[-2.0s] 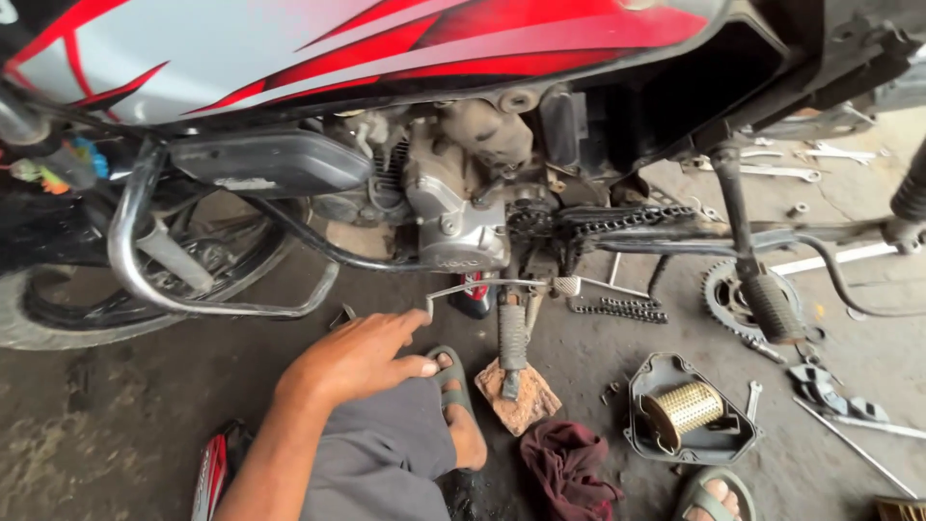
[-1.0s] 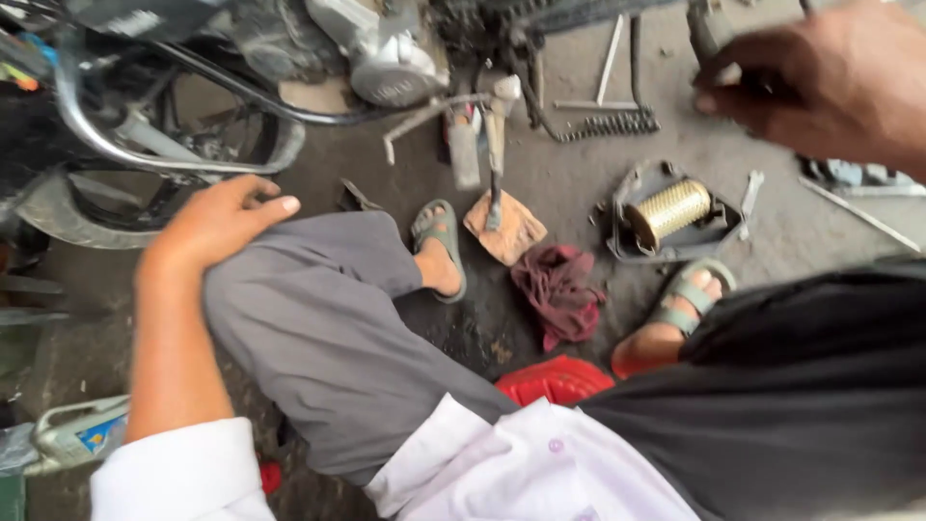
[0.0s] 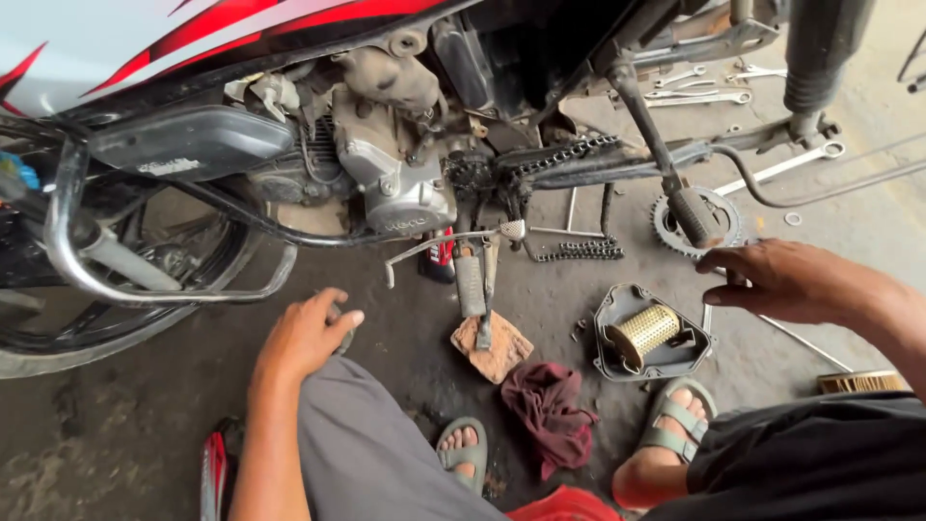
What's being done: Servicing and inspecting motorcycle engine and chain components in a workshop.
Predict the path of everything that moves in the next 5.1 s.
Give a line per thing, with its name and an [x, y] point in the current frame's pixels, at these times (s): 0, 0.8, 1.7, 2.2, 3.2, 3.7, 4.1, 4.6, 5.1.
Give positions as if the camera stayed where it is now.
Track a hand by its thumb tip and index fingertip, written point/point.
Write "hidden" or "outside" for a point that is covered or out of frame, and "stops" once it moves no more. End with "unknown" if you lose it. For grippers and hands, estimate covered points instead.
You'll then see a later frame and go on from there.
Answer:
left hand: [358, 314]/[341, 295] [490, 319]/[478, 295] [453, 392]/[448, 341] [446, 404]/[443, 349] [455, 402]/[455, 363] [466, 398]/[454, 357] [455, 394]/[454, 361] [454, 392]/[458, 364] [451, 386]/[456, 352]
right hand: [702, 299]/[700, 270] [595, 384]/[580, 347] [635, 397]/[614, 353] [611, 396]/[590, 366] [599, 390]/[570, 353] [590, 393]/[564, 353] [596, 395]/[569, 356] [611, 402]/[584, 367] [618, 403]/[589, 372]

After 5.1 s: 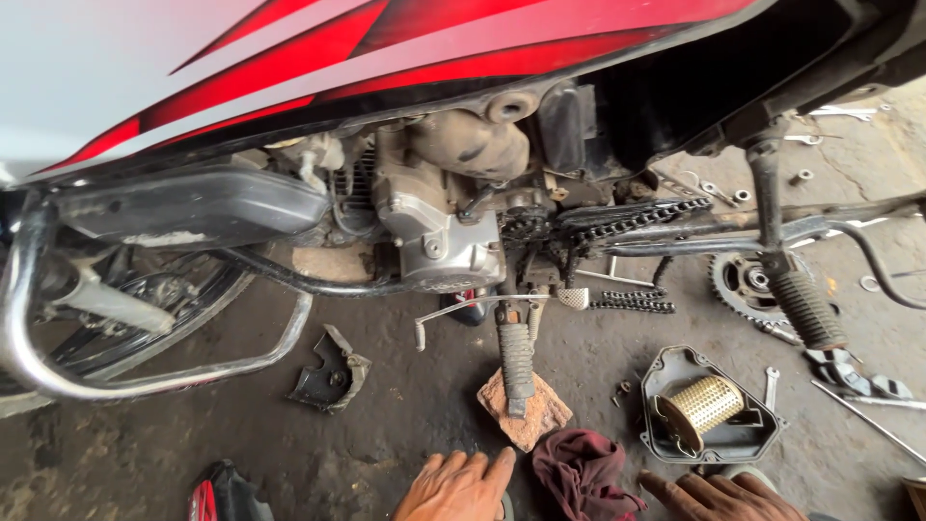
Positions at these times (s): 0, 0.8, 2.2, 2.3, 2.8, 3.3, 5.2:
left hand: [496, 497]/[500, 446] [507, 517]/[500, 443] outside/[497, 445] outside/[497, 444] outside/[498, 442] [505, 520]/[498, 441] [520, 482]/[513, 447]
right hand: [687, 520]/[649, 472] outside/[645, 467] outside/[649, 473] stops

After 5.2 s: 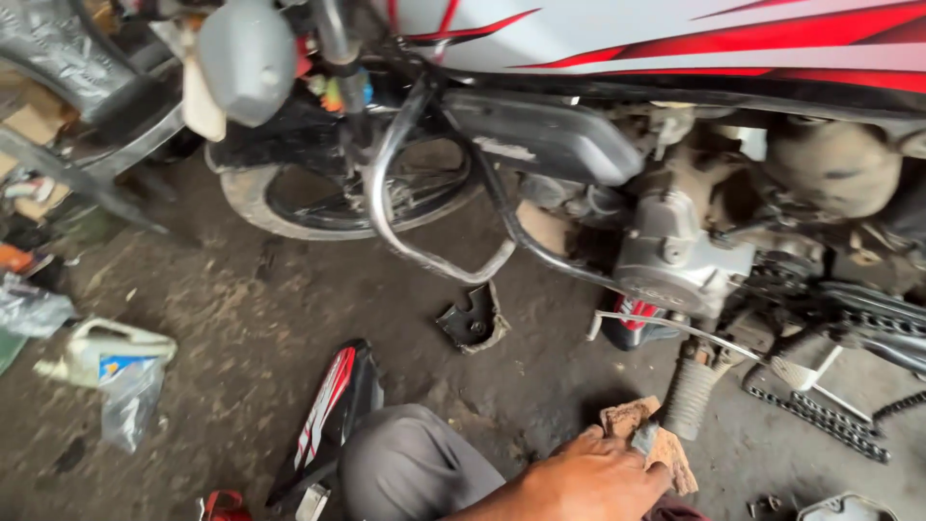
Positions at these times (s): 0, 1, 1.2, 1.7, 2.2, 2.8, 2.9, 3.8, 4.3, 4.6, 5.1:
left hand: [639, 511]/[642, 476] [617, 520]/[642, 464] outside/[647, 466] [616, 516]/[632, 454] [614, 503]/[620, 448] [561, 391]/[569, 331] [537, 360]/[539, 305] [553, 388]/[554, 346] stops

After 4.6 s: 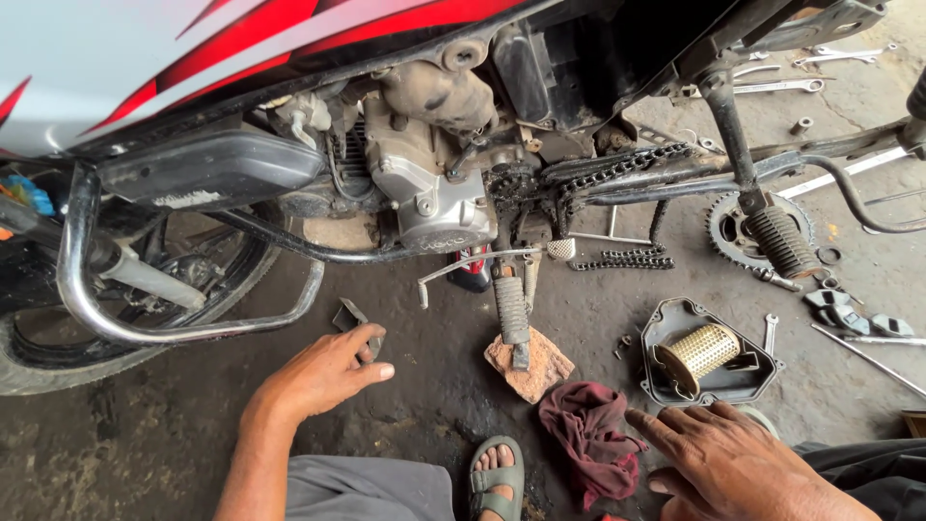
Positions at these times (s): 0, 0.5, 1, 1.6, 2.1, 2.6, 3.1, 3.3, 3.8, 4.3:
left hand: [388, 370]/[379, 333] [388, 371]/[379, 334] [387, 374]/[377, 335] [387, 377]/[378, 337] [390, 375]/[380, 337] [390, 374]/[381, 336] [389, 372]/[381, 334] [388, 371]/[380, 334] [386, 372]/[376, 334] [334, 353]/[325, 337]
right hand: [658, 482]/[640, 417] [670, 479]/[649, 413] [673, 481]/[658, 414] [671, 476]/[654, 407] [666, 477]/[651, 411] [688, 401]/[673, 372] [664, 473]/[645, 404] [665, 475]/[648, 403] [660, 479]/[640, 404] [676, 474]/[655, 395]

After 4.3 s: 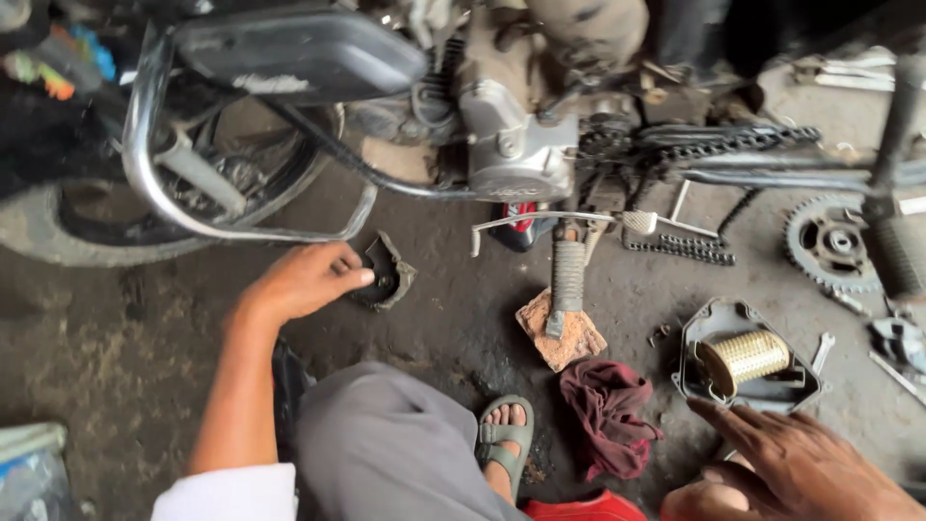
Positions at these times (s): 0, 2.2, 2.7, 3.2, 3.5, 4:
red and black motorcycle side cover: [518, 223] hidden [389, 244] [418, 239] [404, 218] [414, 213]
left hand: [375, 294]/[365, 277] [458, 269]/[451, 262] [425, 245]/[364, 257] [434, 248]/[392, 229] [428, 244]/[413, 234] [341, 182]/[331, 198]

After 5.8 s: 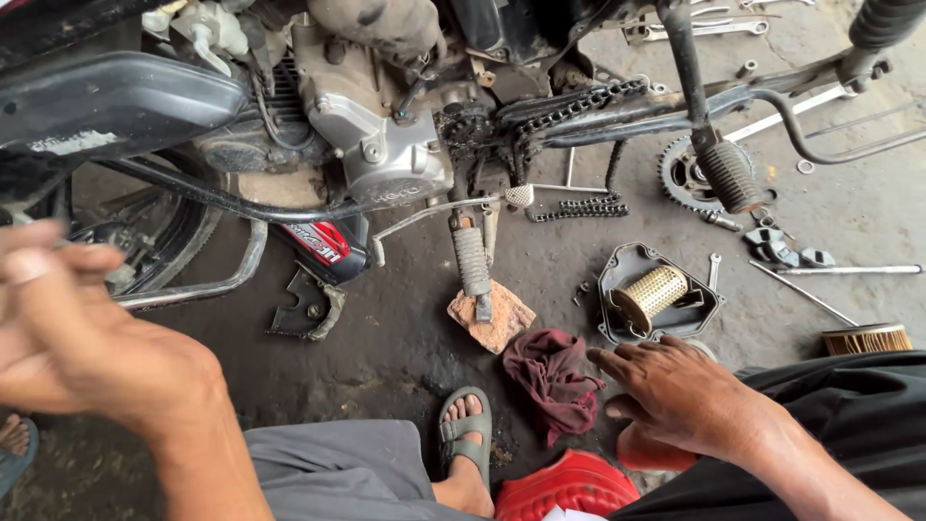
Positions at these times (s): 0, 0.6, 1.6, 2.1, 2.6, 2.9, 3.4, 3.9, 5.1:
left hand: [38, 262]/[24, 237] [343, 315]/[334, 286] [366, 337]/[350, 277] [372, 335]/[355, 277] [371, 334]/[356, 277] [364, 332]/[352, 278] [368, 338]/[353, 281] [378, 330]/[364, 273] [374, 333]/[362, 275]
right hand: [609, 411]/[586, 348] [619, 407]/[595, 344] [613, 406]/[589, 344] [611, 410]/[588, 351] [613, 411]/[594, 351] [632, 384]/[614, 322] [676, 211]/[670, 120] [642, 260]/[611, 178] [700, 219]/[693, 148]

